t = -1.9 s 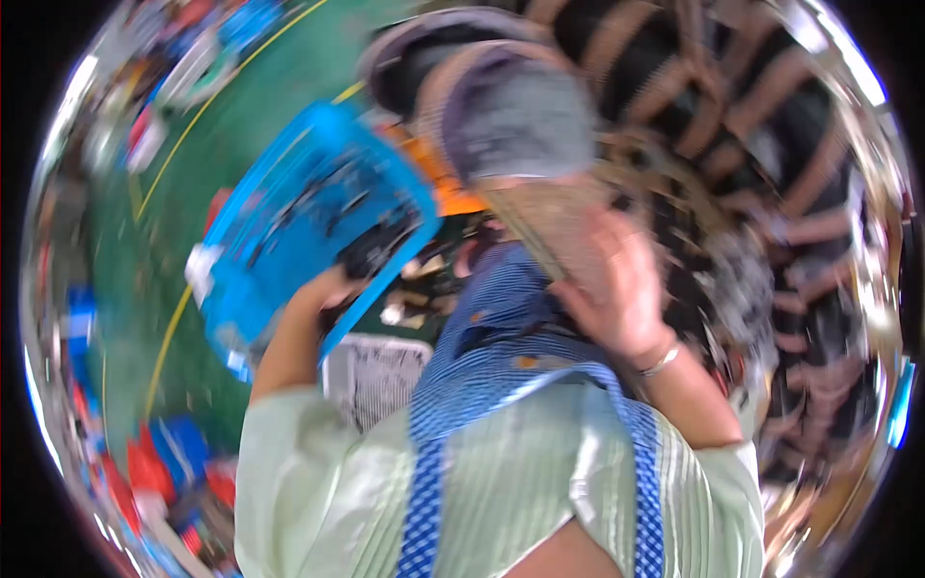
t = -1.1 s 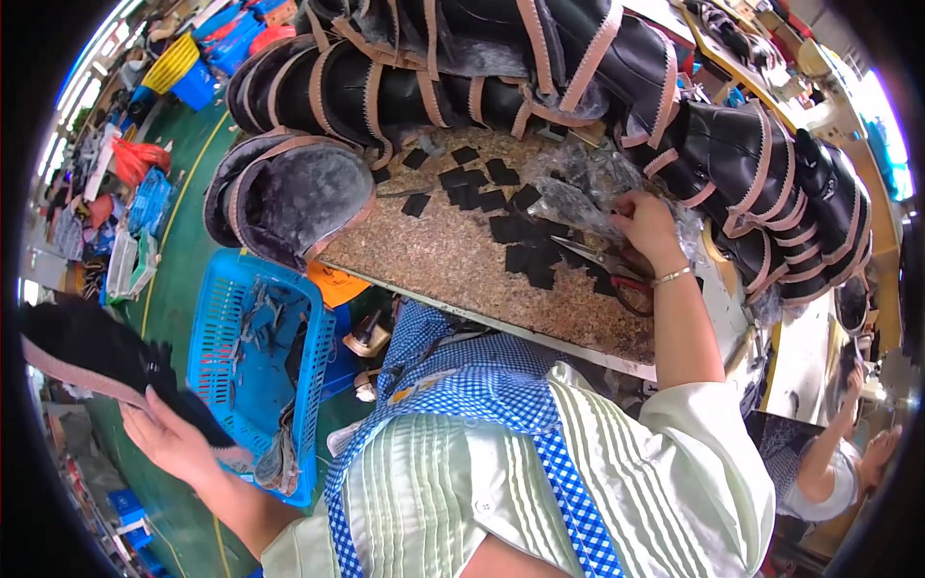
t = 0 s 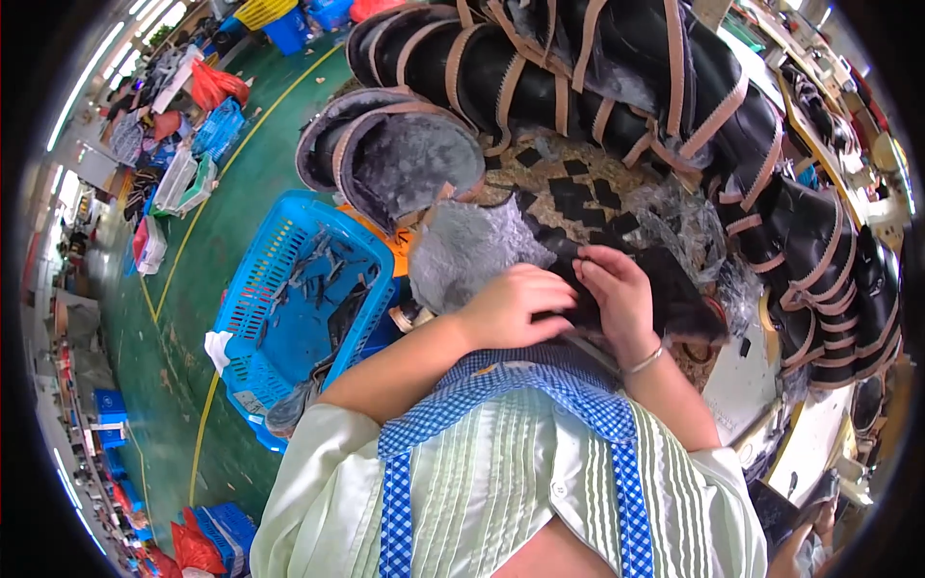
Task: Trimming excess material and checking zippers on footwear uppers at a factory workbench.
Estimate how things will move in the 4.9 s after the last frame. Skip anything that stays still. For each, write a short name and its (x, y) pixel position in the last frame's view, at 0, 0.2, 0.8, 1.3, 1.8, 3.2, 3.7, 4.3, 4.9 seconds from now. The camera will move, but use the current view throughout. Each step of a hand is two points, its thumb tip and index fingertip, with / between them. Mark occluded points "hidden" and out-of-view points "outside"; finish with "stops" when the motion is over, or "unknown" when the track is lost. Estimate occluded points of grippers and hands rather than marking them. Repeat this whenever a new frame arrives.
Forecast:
black fur-lined boot upper: (556, 275) (555, 286) (570, 266) (564, 265) (574, 259) (577, 265) (582, 281) (549, 261) (562, 255)
small black zipper slider: (580, 256) (568, 275) (593, 249) hidden hidden (555, 288) (554, 296) hidden hidden
left hand: (557, 319)/(567, 292) (454, 253)/(428, 218) (532, 309)/(540, 288) (532, 314)/(538, 298) (516, 290)/(526, 281) (545, 300)/(545, 281) (546, 296)/(545, 285) (562, 288)/(569, 283) (576, 303)/(576, 293)
right hand: (588, 267)/(584, 253) (567, 286)/(573, 273) (591, 259)/(593, 250) (559, 290)/(555, 287) (559, 279)/(555, 272) (558, 292)/(556, 284) (681, 352)/(702, 328) (615, 302)/(612, 285) (605, 295)/(600, 291)

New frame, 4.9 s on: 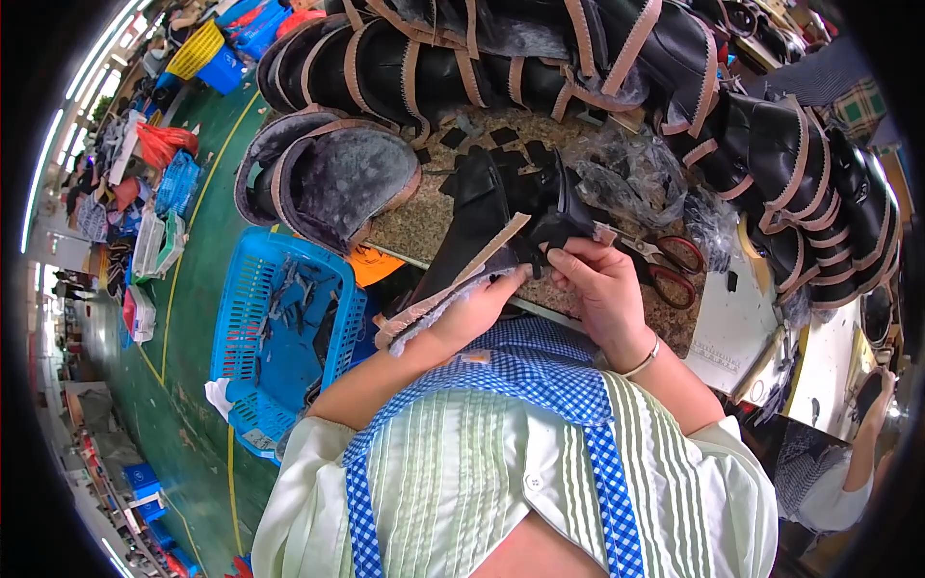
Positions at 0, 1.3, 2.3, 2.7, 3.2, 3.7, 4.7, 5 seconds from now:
black fur-lined boot upper: (499, 224) (501, 235) (520, 287) (513, 302) (509, 228) (512, 184) hidden hidden
black fur-lined boot upper: hidden hidden (774, 50) (774, 50) (774, 50) hidden (481, 366) (488, 362)
left hand: (526, 270)/(524, 259) (526, 276)/(527, 272) (511, 342)/(534, 305) (470, 368)/(490, 340) (441, 234)/(437, 196) (463, 214)/(455, 172) (536, 321)/(508, 255) (547, 321)/(522, 249)
right hand: (554, 255)/(548, 251) (561, 293)/(553, 267) (591, 187)/(597, 179) (570, 251)/(563, 242) (763, 88)/(740, 91) unknown

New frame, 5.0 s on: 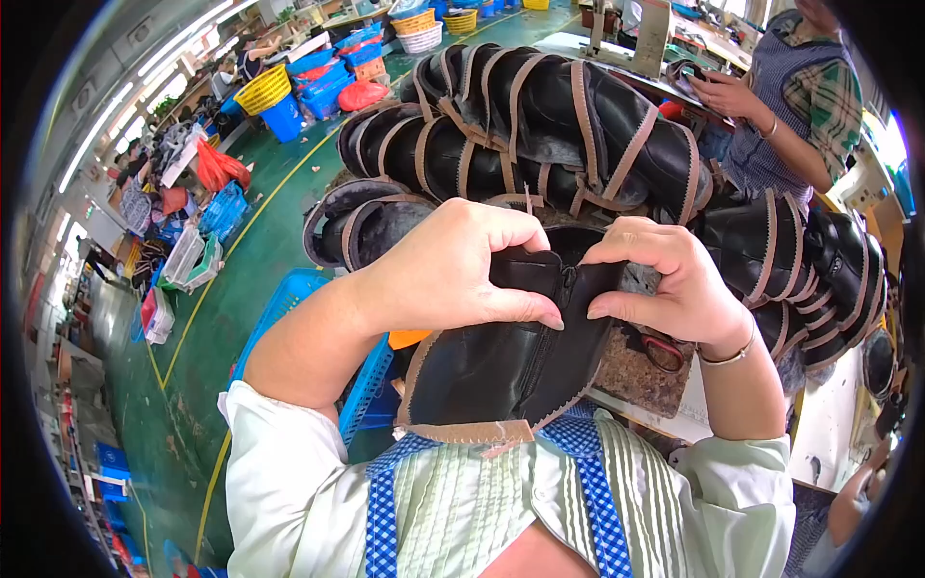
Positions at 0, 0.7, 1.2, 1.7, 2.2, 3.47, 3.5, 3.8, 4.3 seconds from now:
black fur-lined boot upper: (506, 347) (520, 367) (512, 375) (508, 373) (510, 369) (519, 319) (518, 316) (530, 315) (668, 120)
left hand: (545, 323)/(533, 277) (544, 309)/(552, 288) (551, 317)/(563, 312) (549, 330)/(559, 274) (546, 332)/(549, 247) (567, 264)/(553, 173) (566, 261)/(551, 170) (582, 262)/(566, 171) (513, 196)/(508, 173)
right hand: (596, 314)/(591, 266) (579, 323)/(597, 280) (571, 342)/(586, 295) (580, 346)/(589, 299) (581, 353)/(593, 307) (619, 282)/(635, 282) (622, 280)/(638, 280) (624, 293)/(654, 276) (671, 271)/(684, 247)

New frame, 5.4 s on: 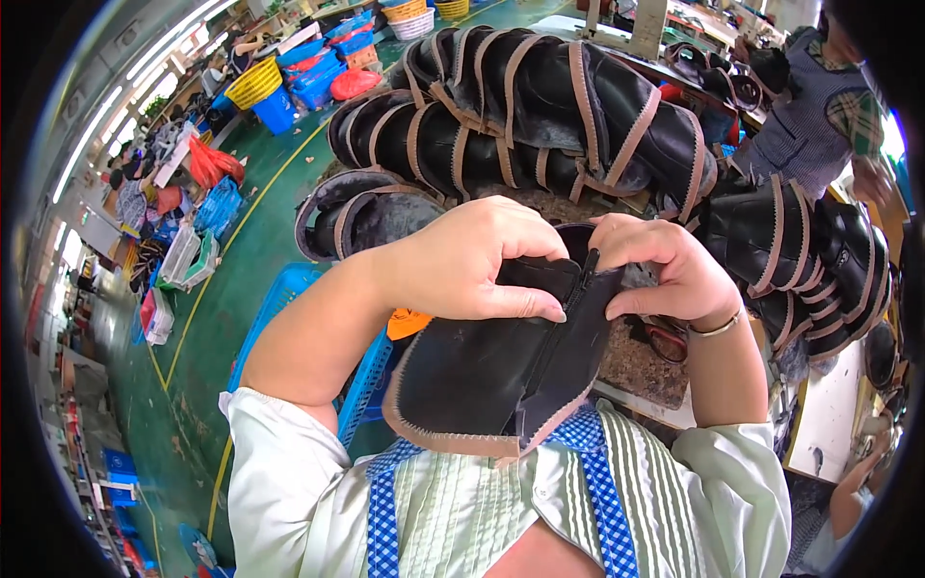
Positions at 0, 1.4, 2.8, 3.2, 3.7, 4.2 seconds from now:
black fur-lined boot upper: (499, 361) (622, 280) (540, 347) (550, 348) (544, 354) (551, 344)
left hand: (550, 322)/(558, 278) (640, 221)/(623, 177) (529, 306)/(510, 302) (540, 309)/(558, 289) (542, 314)/(566, 289) (550, 305)/(571, 282)
right hand: (611, 322)/(603, 285) (644, 297)/(631, 260) (628, 325)/(632, 318) (825, 501)/(812, 454) unknown

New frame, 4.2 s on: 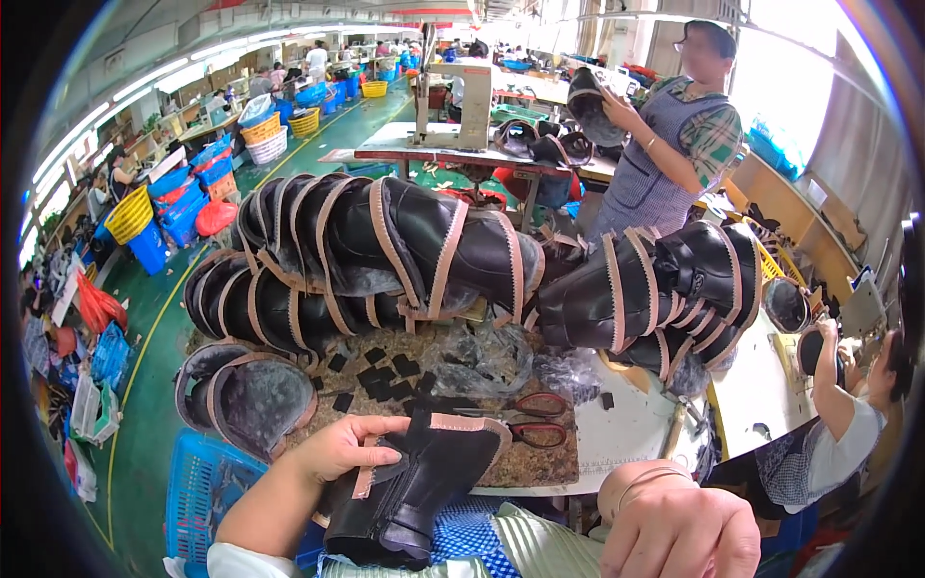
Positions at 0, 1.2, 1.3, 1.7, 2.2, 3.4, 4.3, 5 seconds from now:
black fur-lined boot upper: (412, 487) (354, 504) (357, 505) (363, 519) (373, 512) (353, 377) (286, 381) (286, 381)
red-handled scissors: (517, 418) (544, 412) (532, 434) (480, 453) (495, 448) hidden (545, 415) (545, 415)
left hand: (398, 456)/(414, 425) (357, 475)/(371, 440) (363, 476)/(376, 440) (391, 485)/(408, 441) (394, 476)/(394, 395) (251, 442)/(210, 444) (208, 416)/(231, 404) (413, 453)/(400, 415)
right hand: outside (560, 429)/(562, 405) (540, 450)/(549, 418) (502, 480)/(501, 435) (501, 476)/(522, 444) (381, 448)/(378, 383) (436, 493)/(430, 442) (445, 495)/(441, 449)

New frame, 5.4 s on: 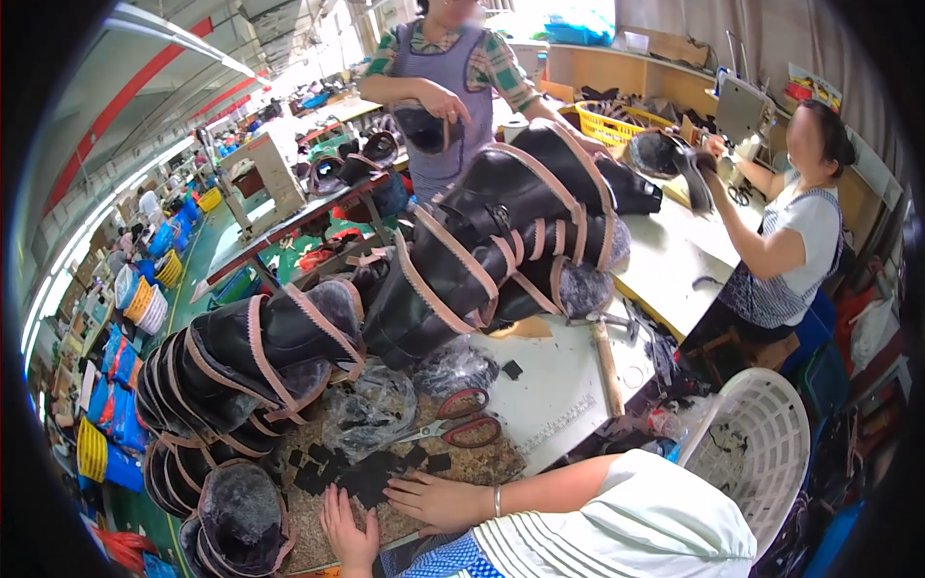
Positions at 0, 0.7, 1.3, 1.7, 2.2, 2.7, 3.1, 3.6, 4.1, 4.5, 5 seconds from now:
left hand: (373, 515)/(343, 493) (368, 513)/(340, 493) (366, 514)/(341, 496) (368, 515)/(343, 497) (367, 512)/(342, 496) (369, 516)/(347, 501) (367, 510)/(334, 489) (356, 506)/(328, 487) (313, 483)/(309, 474) (299, 472)/(295, 468) outside/(401, 573)

